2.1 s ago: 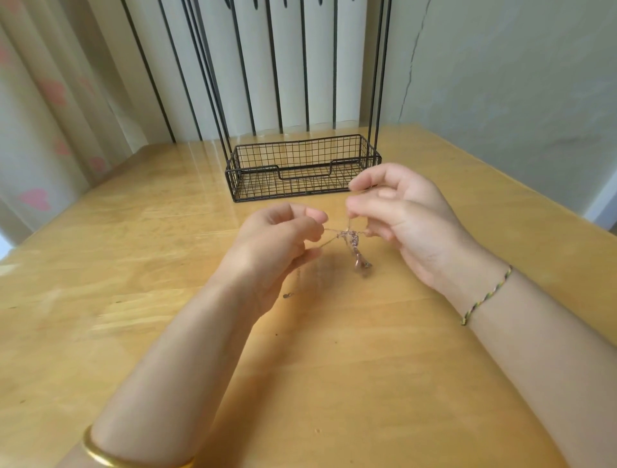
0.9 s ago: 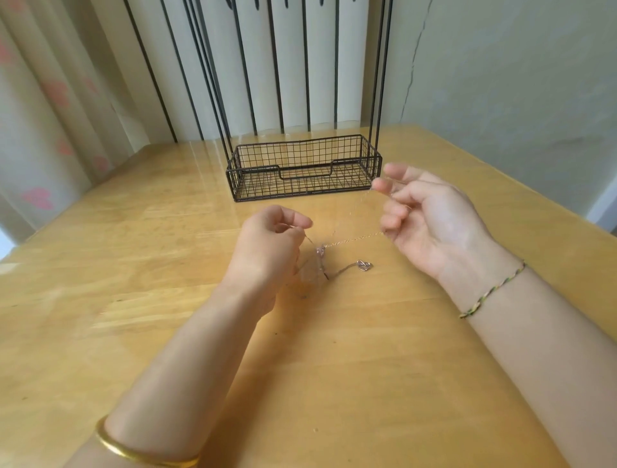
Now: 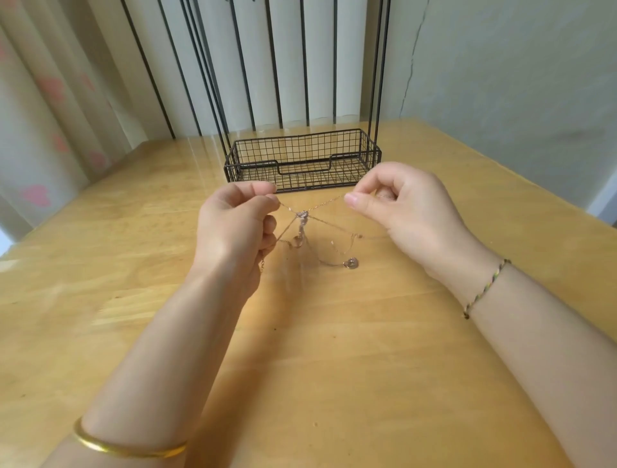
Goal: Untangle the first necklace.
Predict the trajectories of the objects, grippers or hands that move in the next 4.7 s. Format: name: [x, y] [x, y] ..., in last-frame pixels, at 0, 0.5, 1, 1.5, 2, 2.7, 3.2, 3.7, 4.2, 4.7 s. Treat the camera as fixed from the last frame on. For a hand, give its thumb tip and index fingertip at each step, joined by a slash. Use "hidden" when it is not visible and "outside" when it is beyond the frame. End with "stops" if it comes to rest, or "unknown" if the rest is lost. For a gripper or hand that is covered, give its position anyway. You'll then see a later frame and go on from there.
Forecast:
tangled thin chain necklaces with pendant: [303, 221] [343, 215] [327, 235] [335, 222] [333, 214] [344, 203] [363, 194] [369, 191] [358, 203] [348, 195]
left hand: [275, 203]/[275, 188] [317, 215]/[319, 200] [335, 216]/[337, 220] [335, 215]/[335, 212] [325, 206]/[316, 204] [310, 199]/[302, 195] [307, 199]/[297, 204] [323, 227]/[330, 237] [338, 214]/[351, 208] [346, 213]/[344, 201]
right hand: [342, 196]/[355, 204] [368, 160]/[375, 165] [352, 170]/[358, 179] [353, 196]/[345, 187] [332, 202]/[331, 206] [355, 197]/[358, 205] [371, 181]/[379, 196] [375, 175]/[383, 191] [349, 175]/[358, 198] [349, 162]/[355, 183]

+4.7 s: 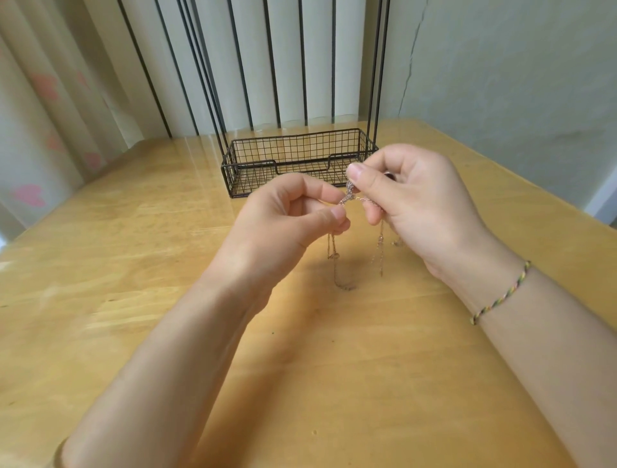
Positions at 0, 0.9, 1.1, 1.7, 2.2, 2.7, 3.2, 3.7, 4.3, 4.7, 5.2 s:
tangled thin chain necklaces with pendant: [348, 196] [339, 199] [336, 200] [334, 214] [342, 214] [335, 210] [325, 225] [332, 214] [357, 210] [349, 206] [337, 206]
left hand: [346, 214]/[344, 201] [338, 202]/[338, 203] [330, 199]/[329, 198] [328, 204]/[322, 205] [331, 219]/[327, 224] [333, 217]/[327, 229] [314, 213]/[313, 213] [318, 220]/[321, 220] [284, 206]/[275, 210] [344, 216]/[345, 213] [333, 210]/[333, 213]
right hand: [349, 162]/[355, 183] [337, 174]/[336, 183] [341, 171]/[343, 184] [329, 195]/[329, 197] [336, 194]/[336, 198] [328, 198]/[330, 203] [324, 225]/[328, 231] [335, 199]/[337, 204] [359, 196]/[348, 209] [347, 196]/[340, 200] [340, 202]/[336, 196]

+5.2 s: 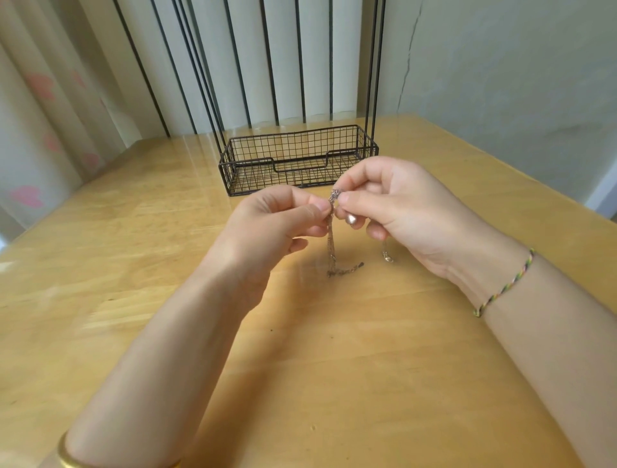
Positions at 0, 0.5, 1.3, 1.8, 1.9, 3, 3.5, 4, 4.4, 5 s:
tangled thin chain necklaces with pendant: [334, 203] [333, 210] [340, 213] [332, 224] [335, 226] [333, 222] [336, 220] [328, 217] [311, 212] [317, 210]
left hand: [330, 207]/[330, 210] [331, 206]/[335, 212] [326, 213]/[331, 228] [316, 208]/[323, 215] [320, 212]/[322, 217] [314, 215]/[323, 230] [312, 206]/[323, 218] [307, 214]/[310, 219] [295, 200]/[297, 201] [302, 191]/[304, 197]
right hand: [337, 199]/[333, 193] [335, 197]/[326, 206] [346, 204]/[344, 214] [341, 227]/[343, 240] [343, 227]/[347, 242] [349, 212]/[354, 190] [350, 208]/[352, 200] [359, 196]/[360, 197] [340, 191]/[344, 193] [342, 194]/[350, 193]

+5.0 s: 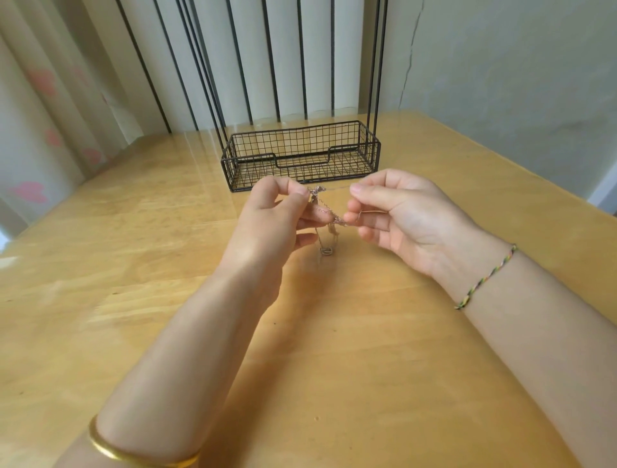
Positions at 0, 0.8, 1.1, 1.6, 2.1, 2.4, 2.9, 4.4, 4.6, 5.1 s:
tangled thin chain necklaces with pendant: [320, 205] [322, 217] [318, 225] [336, 215] [325, 231] [325, 229] [319, 219] [351, 200] [355, 206] [352, 201]
left hand: [305, 185]/[307, 191] [318, 197]/[313, 169] [311, 203]/[313, 177] [322, 207]/[332, 206] [320, 195]/[312, 197] [297, 181]/[295, 185] [241, 178]/[253, 182] [306, 202]/[298, 140] [284, 190]/[276, 137] [332, 223]/[347, 204]
right hand: [345, 188]/[353, 188] [339, 206]/[337, 196] [316, 219]/[310, 225] [331, 196]/[341, 204] [325, 217]/[327, 214] [327, 227]/[331, 222] [328, 226]/[336, 220] [376, 179]/[384, 174] [359, 198]/[352, 180] [346, 179]/[340, 174]

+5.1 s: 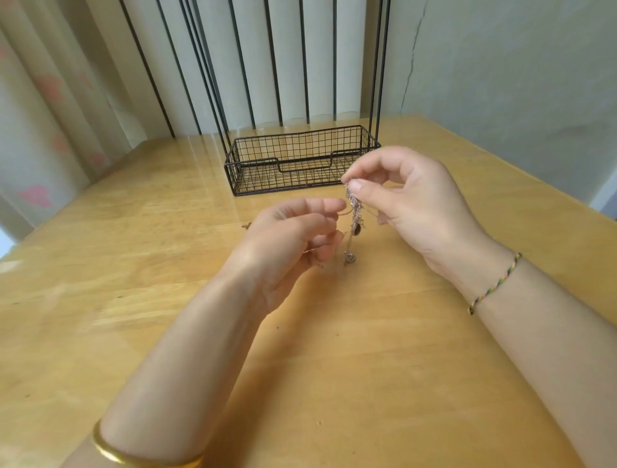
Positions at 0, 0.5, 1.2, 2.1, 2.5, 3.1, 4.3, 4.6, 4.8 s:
tangled thin chain necklaces with pendant: [354, 206] [346, 223] [360, 223] [348, 222] [371, 223] [370, 234] [367, 234] [372, 242] [361, 239]
left hand: [335, 228]/[350, 209] [342, 206]/[335, 211] [317, 207]/[320, 212] [297, 202]/[297, 185] [311, 233]/[322, 222] [347, 234]/[334, 246] [286, 183]/[289, 192] [318, 229]/[329, 222] [369, 222]/[353, 231]
right hand: [348, 184]/[342, 179] [342, 181]/[333, 178] [358, 181]/[352, 163] [349, 197]/[347, 196] [380, 179]/[371, 174] [385, 180]/[379, 175] [361, 195]/[345, 210] [364, 186]/[352, 209] [357, 187]/[346, 208]

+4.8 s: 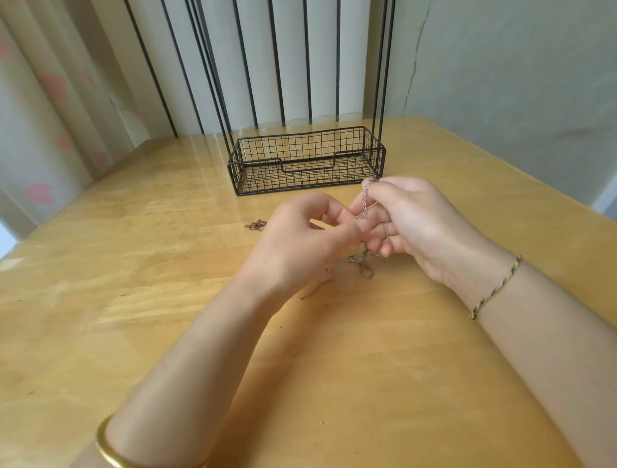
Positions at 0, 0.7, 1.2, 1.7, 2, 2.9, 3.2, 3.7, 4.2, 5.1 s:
tangled thin chain necklaces with pendant: [364, 239] [358, 236] [354, 229] [313, 229] [344, 205] [346, 212] [349, 217] [339, 238] [337, 217] [343, 213]
left hand: [373, 222]/[357, 232] [349, 215]/[338, 226] [333, 229]/[320, 236] [265, 201]/[266, 200] [293, 180]/[294, 185] [292, 199]/[307, 200] [266, 193]/[280, 192] [257, 160]/[282, 149] [278, 176]/[301, 169] [353, 212]/[348, 213]
right hand: [361, 188]/[350, 209] [362, 192]/[347, 202] [383, 173]/[363, 174] [341, 221]/[334, 232] [375, 194]/[369, 200] [368, 193]/[391, 189] [374, 195]/[392, 187] [329, 221]/[334, 225] [346, 197]/[348, 201] [349, 173]/[344, 184]

